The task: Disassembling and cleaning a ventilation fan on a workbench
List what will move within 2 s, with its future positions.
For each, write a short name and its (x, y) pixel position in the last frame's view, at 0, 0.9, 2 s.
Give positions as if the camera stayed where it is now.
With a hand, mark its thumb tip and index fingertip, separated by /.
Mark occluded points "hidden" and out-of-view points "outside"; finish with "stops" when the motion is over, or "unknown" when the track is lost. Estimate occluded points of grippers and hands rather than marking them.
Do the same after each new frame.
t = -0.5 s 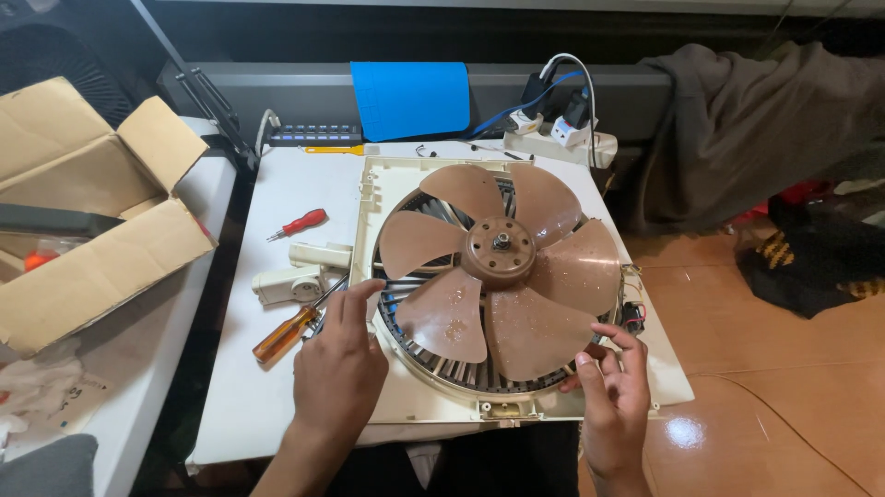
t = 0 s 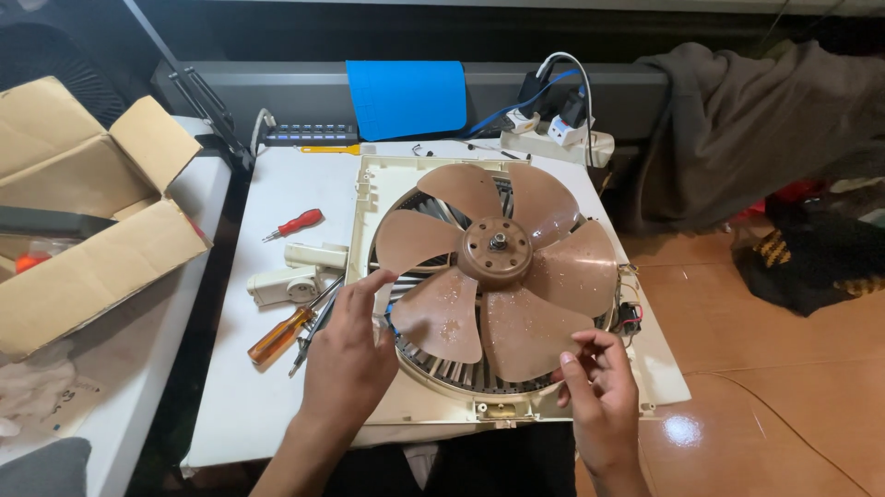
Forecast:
left hand: (379, 340)/(390, 281) (386, 320)/(401, 274) (374, 315)/(377, 262)

